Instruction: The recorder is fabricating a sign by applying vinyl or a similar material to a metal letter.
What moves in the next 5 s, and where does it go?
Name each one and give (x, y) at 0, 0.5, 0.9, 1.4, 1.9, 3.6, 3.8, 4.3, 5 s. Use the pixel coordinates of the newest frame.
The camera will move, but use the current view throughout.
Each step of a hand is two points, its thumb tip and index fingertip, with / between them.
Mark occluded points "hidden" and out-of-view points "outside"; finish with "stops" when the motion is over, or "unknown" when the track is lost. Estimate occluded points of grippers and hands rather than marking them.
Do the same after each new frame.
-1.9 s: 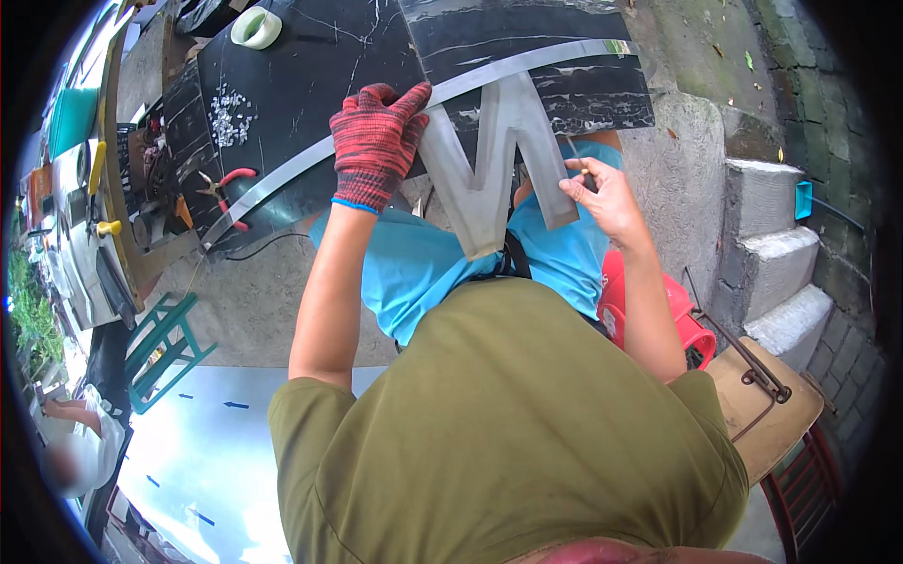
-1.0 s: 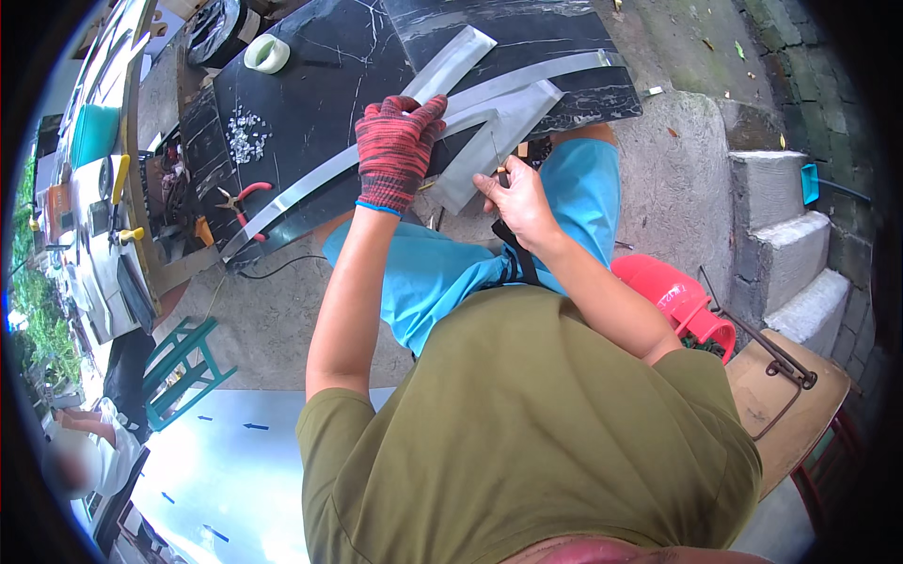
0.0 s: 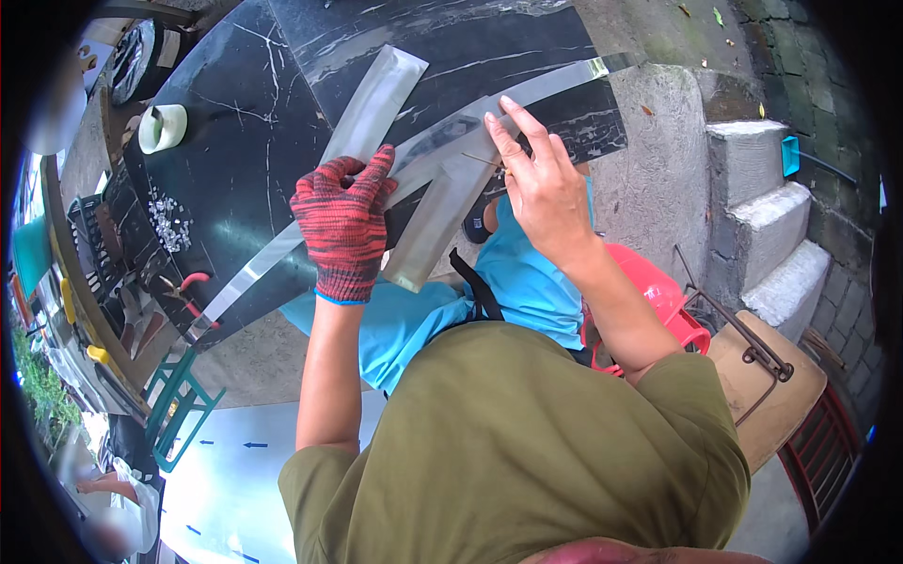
long shiny metal strip: (388, 171) (398, 165) (408, 158) (411, 160) (412, 159) (383, 187) (385, 186) (381, 185) (408, 167)
thin metal scriber: (484, 162) (490, 165) (489, 167) (489, 170) (489, 170) (516, 157) (518, 156) (511, 159) (487, 170)
left hand: (385, 188)/(390, 156) (394, 187)/(388, 159) (406, 182)/(406, 151) (407, 184)/(406, 152) (409, 185)/(408, 151) (384, 211)/(377, 185) (379, 212)/(377, 187) (378, 211)/(373, 187) (363, 218)/(367, 190)
right hand: (510, 166)/(490, 121) (520, 174)/(501, 114) (522, 181)/(496, 114) (524, 187)/(498, 112) (524, 186)/(500, 111) (541, 168)/(508, 104) (542, 168)/(509, 103) (532, 172)/(505, 106) (523, 182)/(501, 111)

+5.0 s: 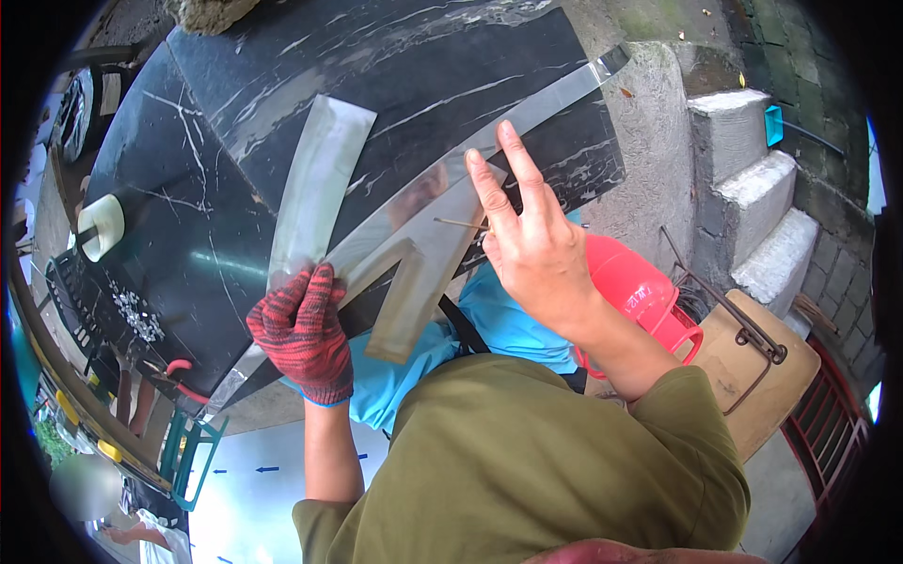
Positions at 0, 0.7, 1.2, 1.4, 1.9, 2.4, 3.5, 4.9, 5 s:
left hand: (332, 288)/(329, 267) (336, 296)/(331, 272) (338, 295)/(331, 271) (339, 293)/(332, 271) (340, 292)/(332, 274) (341, 292)/(333, 274) (341, 292)/(333, 274) (317, 306)/(323, 279) (319, 307)/(328, 278)

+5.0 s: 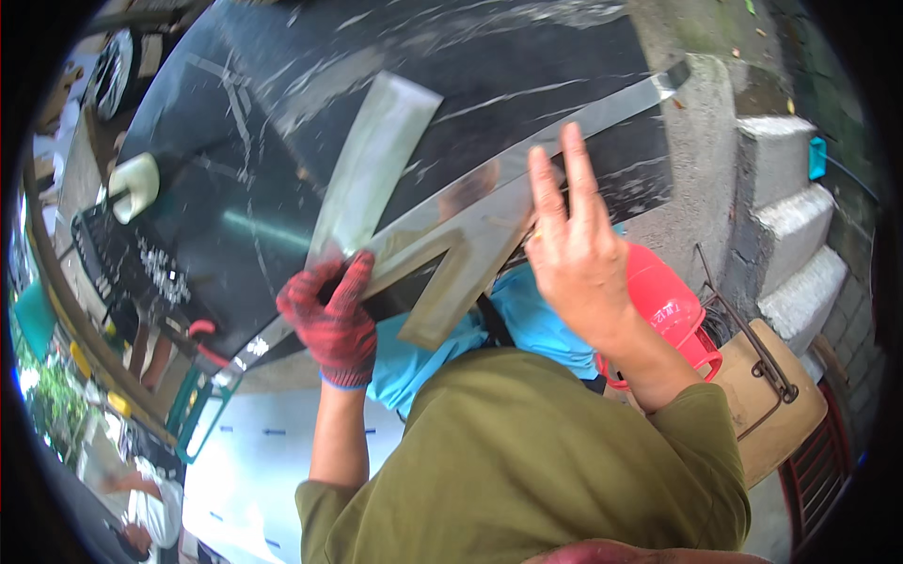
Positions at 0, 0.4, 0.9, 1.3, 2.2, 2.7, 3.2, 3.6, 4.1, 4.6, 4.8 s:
long shiny metal strip: (411, 226) (387, 240) (387, 234) (405, 222) (415, 219) stops
thin metal scriber: (516, 228) (536, 211) (537, 204) (528, 216) (505, 222) stops
left hand: (354, 283)/(368, 256) (369, 267)/(377, 249) (368, 269)/(378, 245) (355, 275)/(371, 248) stops

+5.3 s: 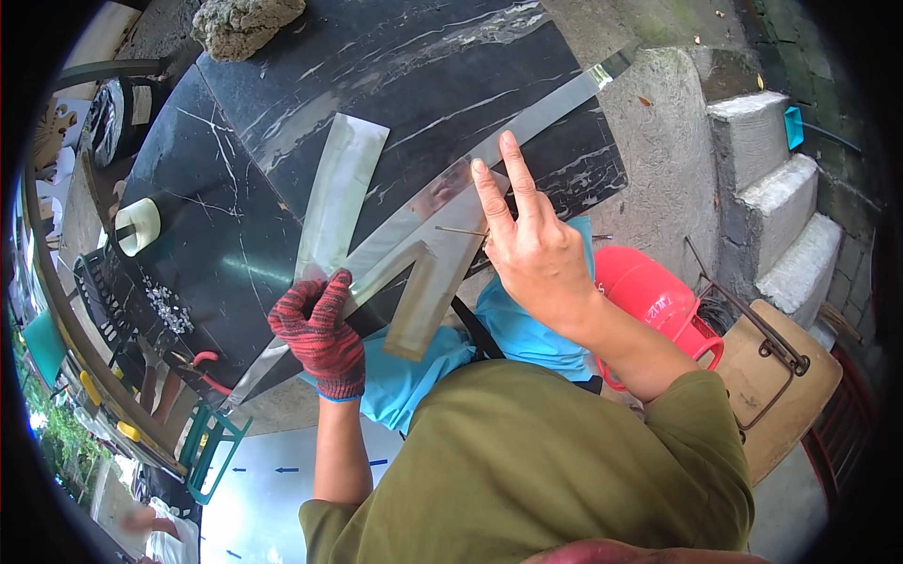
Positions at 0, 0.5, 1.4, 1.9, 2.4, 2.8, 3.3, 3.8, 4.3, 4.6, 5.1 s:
long shiny metal strip: (384, 238) (396, 230) (418, 211) (429, 225) (428, 229) (428, 227) (425, 224) (422, 216) (402, 202) (405, 196) (408, 196)
thin metal scriber: (463, 231) (491, 211) (394, 261) (391, 263) (383, 261) (383, 260) (376, 256) (382, 257) (380, 254) stops
left hand: (339, 299)/(345, 275) (348, 289)/(354, 267) (356, 291)/(357, 262) (355, 301)/(360, 264) (358, 304)/(361, 264) (351, 301)/(360, 265) (349, 296)/(361, 264) (353, 292)/(359, 263) (349, 284)/(353, 259) (354, 284)/(354, 258) (358, 283)/(357, 255)
right hand: (506, 225)/(482, 162) (520, 214)/(490, 153) (423, 287)/(389, 252) (427, 291)/(379, 252) (427, 291)/(376, 253) (430, 294)/(377, 254) (419, 304)/(374, 255) (429, 301)/(382, 259) (417, 286)/(376, 248) (419, 281)/(375, 244) (411, 288)/(376, 248)

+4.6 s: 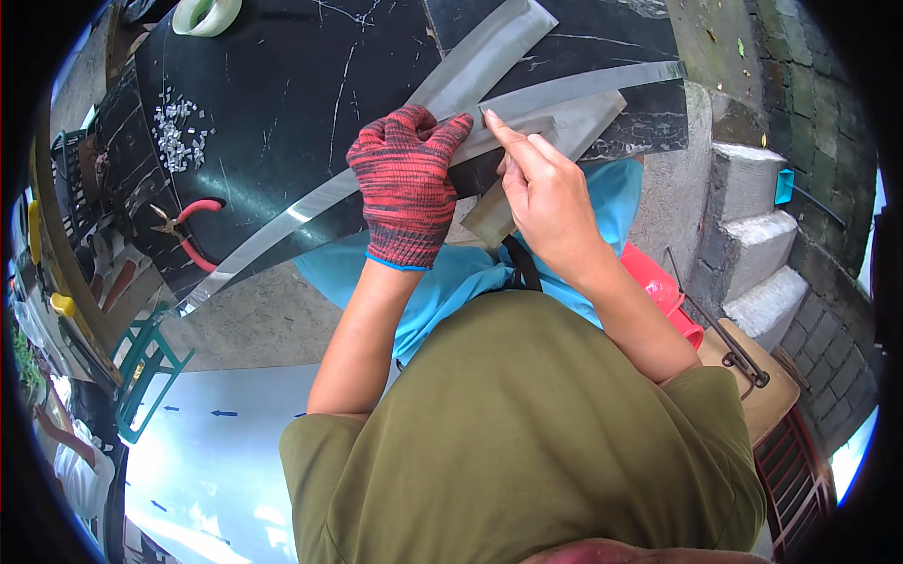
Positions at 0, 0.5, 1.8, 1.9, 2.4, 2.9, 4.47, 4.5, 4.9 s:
long shiny metal strip: (442, 127) (438, 132) (340, 131) (334, 127) (428, 130) stops
thin metal scriber: (487, 123) (485, 123) hidden hidden hidden hidden (514, 122) stops
rusty metal try square: hidden hidden (78, 350) (78, 350) (78, 350) (78, 350) (426, 67) (426, 66) (440, 75)
left hand: (439, 153)/(458, 122) (439, 156)/(459, 122) (462, 109)/(470, 89) (460, 110)/(466, 89) (246, 250)/(193, 257) (84, 379)/(78, 388) (406, 182)/(435, 139) (411, 177)/(436, 135) (421, 177)/(437, 141)
right hand: (513, 166)/(489, 114) (503, 171)/(487, 119) (557, 118)/(539, 68) (556, 116)/(538, 66) (551, 122)/(536, 70) (551, 123)/(537, 68) (528, 158)/(529, 98) (528, 159)/(529, 99) (529, 167)/(528, 102)

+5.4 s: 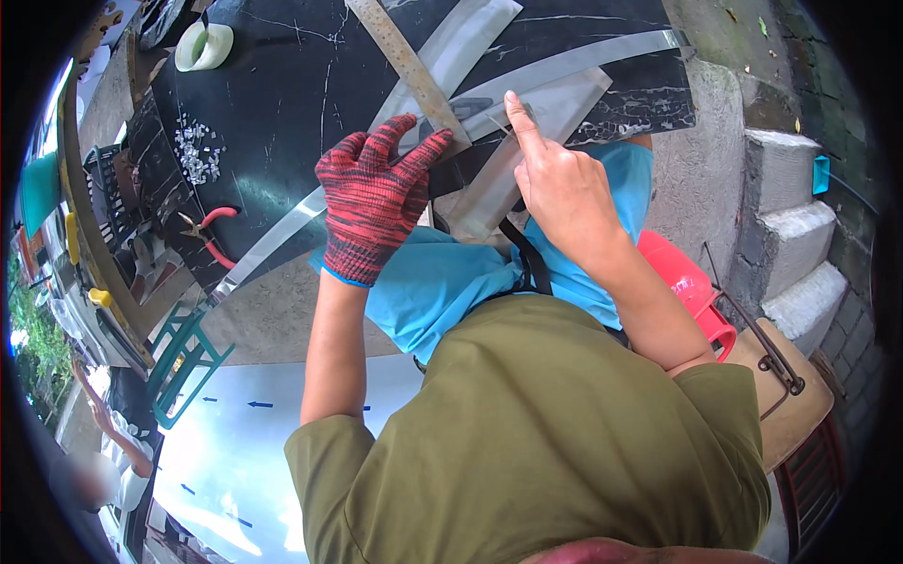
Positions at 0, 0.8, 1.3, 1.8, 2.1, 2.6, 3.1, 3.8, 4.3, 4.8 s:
thin metal scriber: (502, 130) (507, 138) (508, 137) (484, 115) (467, 115) (464, 108) (464, 109) (493, 114) (485, 117) (481, 114)
rusty metal try square: (420, 85) (420, 88) (421, 85) (424, 85) (427, 79) (433, 80) (427, 77) (421, 70) (413, 82) (402, 98)
left hand: (417, 176)/(446, 141) (412, 185)/(443, 147) (415, 180)/(446, 145) (416, 181)/(445, 139) (424, 177)/(448, 137) (437, 174)/(448, 132) (428, 169)/(449, 134) (423, 166)/(433, 133) (418, 179)/(411, 145) (405, 196)/(408, 162)
right hand: (528, 168)/(514, 97) (534, 177)/(514, 103) (535, 175)/(514, 101) (508, 170)/(492, 103) (494, 156)/(476, 111) (499, 155)/(481, 110) (497, 146)/(479, 105) (518, 151)/(501, 92) (513, 154)/(499, 91) (504, 150)/(495, 87)

